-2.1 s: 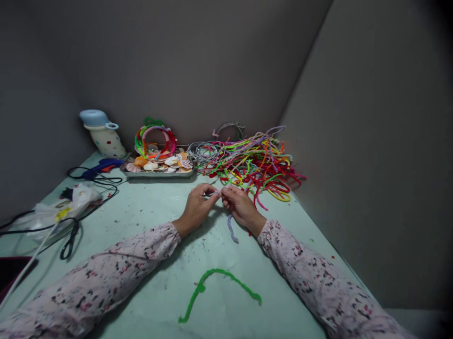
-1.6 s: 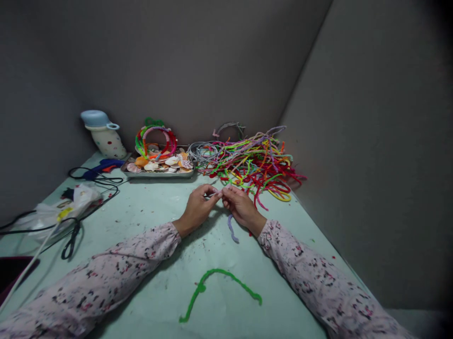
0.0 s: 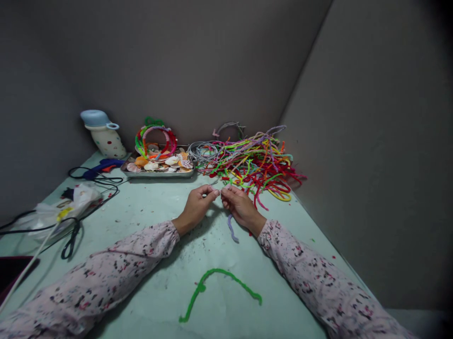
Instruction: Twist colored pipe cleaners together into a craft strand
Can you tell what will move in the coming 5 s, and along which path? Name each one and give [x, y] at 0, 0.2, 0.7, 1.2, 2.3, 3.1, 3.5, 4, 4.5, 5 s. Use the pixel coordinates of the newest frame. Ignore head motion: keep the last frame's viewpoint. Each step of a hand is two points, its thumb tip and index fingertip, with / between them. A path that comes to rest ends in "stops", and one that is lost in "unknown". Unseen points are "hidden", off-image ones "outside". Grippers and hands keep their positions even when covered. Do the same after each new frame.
left hand: [219, 191]/[215, 199] [218, 190]/[217, 196] [218, 190]/[215, 197] [217, 190]/[215, 197] [218, 191]/[215, 188] [219, 192]/[219, 190] stops

